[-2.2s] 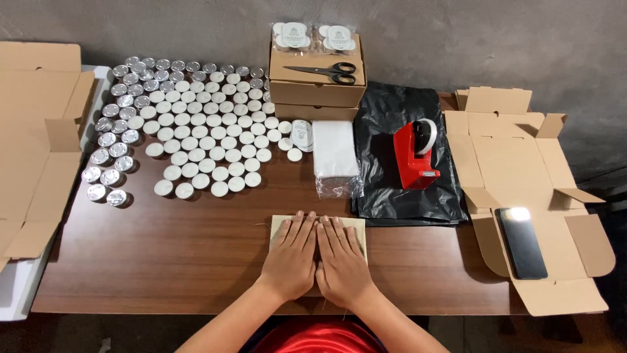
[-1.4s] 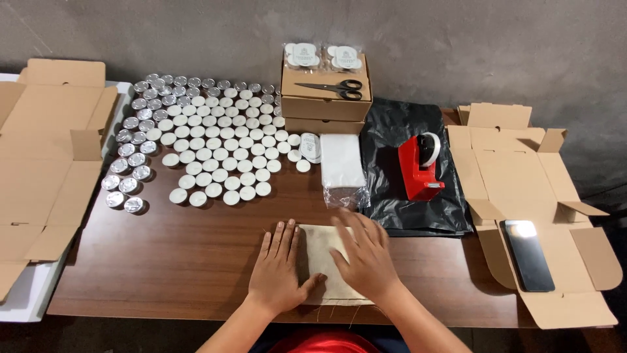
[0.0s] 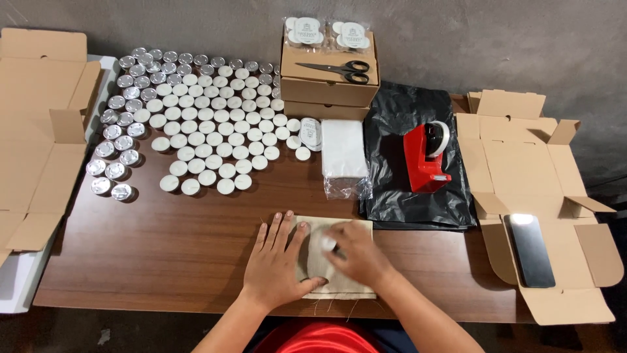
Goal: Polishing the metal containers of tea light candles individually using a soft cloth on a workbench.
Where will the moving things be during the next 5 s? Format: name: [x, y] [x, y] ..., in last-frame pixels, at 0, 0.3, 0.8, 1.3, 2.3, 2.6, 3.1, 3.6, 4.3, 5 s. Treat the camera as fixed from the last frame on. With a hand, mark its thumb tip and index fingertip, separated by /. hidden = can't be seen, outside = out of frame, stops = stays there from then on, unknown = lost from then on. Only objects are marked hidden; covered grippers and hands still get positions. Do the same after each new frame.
tea light candle in metal cup: [329, 244] [321, 257] [338, 242] [328, 261] [329, 256] [334, 242] [329, 247] [327, 256] stops
right hand: [321, 252]/[319, 233] [317, 267]/[315, 249] [332, 251]/[333, 231] [326, 267]/[324, 254] [324, 259]/[323, 247] [332, 242]/[329, 234] [325, 254]/[324, 236] [324, 265]/[322, 246] stops

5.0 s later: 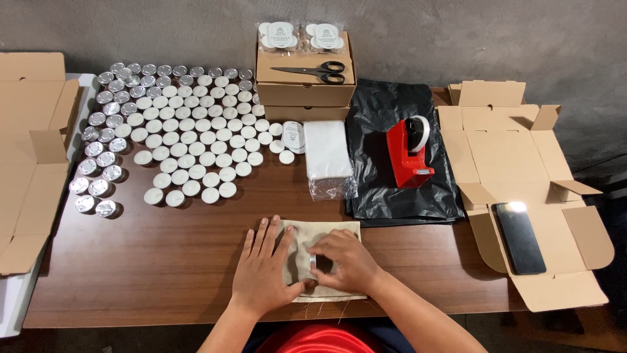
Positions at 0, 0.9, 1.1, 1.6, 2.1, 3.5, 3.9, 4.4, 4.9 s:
tea light candle in metal cup: [313, 262] [317, 246] [316, 242] [316, 256] [316, 252] [316, 252] [316, 250] [312, 247] [300, 219]
folded beige cloth: [312, 260] [312, 260] [312, 260] [312, 260] [312, 260] [312, 260] [312, 260] [309, 261] [293, 238]
left hand: [315, 283]/[291, 228] [315, 284]/[292, 228] [315, 283]/[291, 227] [315, 285]/[293, 228] [315, 284]/[293, 227] [316, 283]/[292, 227] [314, 284]/[291, 229] [276, 227]/[280, 226] [286, 222]/[280, 202]
right hand: [311, 269]/[305, 252] [316, 253]/[312, 237] [315, 247]/[311, 231] [315, 256]/[311, 250] [311, 261]/[313, 242] [315, 262]/[305, 245] [307, 262]/[311, 238] [310, 258]/[308, 238] [304, 230]/[300, 210]

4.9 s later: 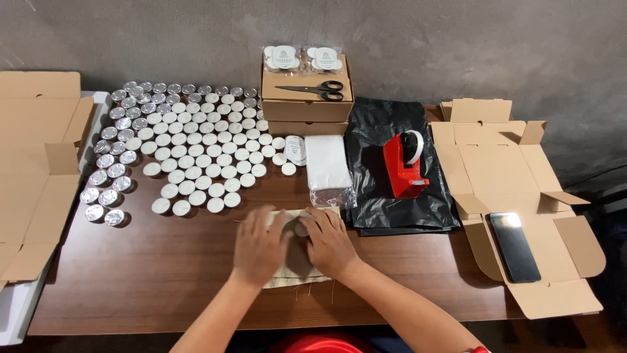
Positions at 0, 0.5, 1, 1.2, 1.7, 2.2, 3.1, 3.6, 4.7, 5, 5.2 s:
left hand: [288, 231]/[283, 212] [299, 252]/[288, 216] stops
right hand: [306, 239]/[302, 219] [302, 237]/[302, 218] [303, 234]/[300, 221] [296, 237]/[302, 217] [296, 238]/[301, 220] [294, 238]/[299, 220] [300, 243]/[289, 229] [309, 241]/[290, 220] [303, 242]/[295, 226] [306, 234]/[304, 218] [303, 236]/[303, 219]

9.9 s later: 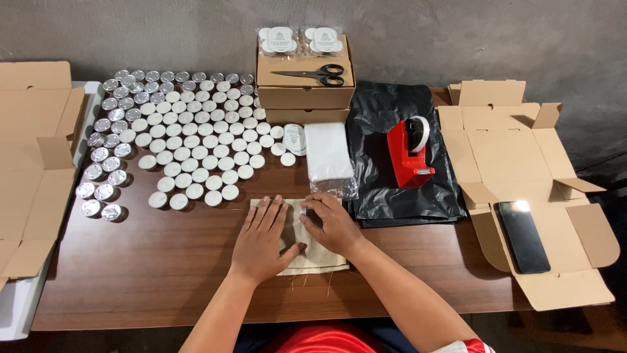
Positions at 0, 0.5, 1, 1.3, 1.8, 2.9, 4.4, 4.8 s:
tea light candle in metal cup: [304, 212] [302, 218] [302, 230] [305, 217] [303, 216] [303, 222] [303, 226] [302, 230]
right hand: [303, 216]/[301, 204] [300, 219]/[299, 212] [298, 239]/[300, 225] [299, 226]/[299, 209] [302, 218]/[300, 212] [302, 230]/[301, 215] [301, 233]/[298, 218] [300, 237]/[299, 222]

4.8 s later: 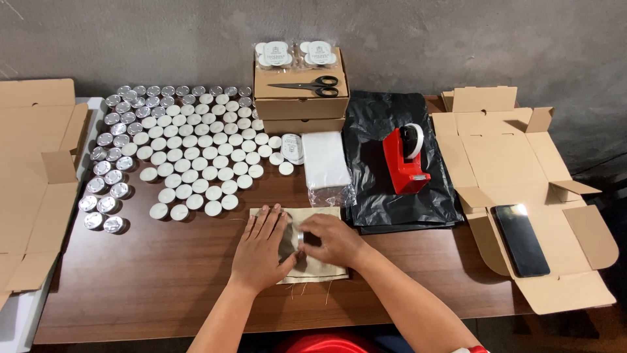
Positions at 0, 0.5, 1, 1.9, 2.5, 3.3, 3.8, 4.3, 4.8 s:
tea light candle in metal cup: [301, 238] [303, 227] [303, 225] [304, 237] [304, 238] [304, 227] [297, 230] stops
right hand: [299, 246]/[297, 230] [299, 238]/[296, 218] [299, 235]/[299, 215] [299, 246]/[298, 230] [298, 245]/[296, 232] [303, 236]/[304, 215] [293, 234]/[306, 224] [296, 235]/[304, 222] [298, 241]/[295, 228]

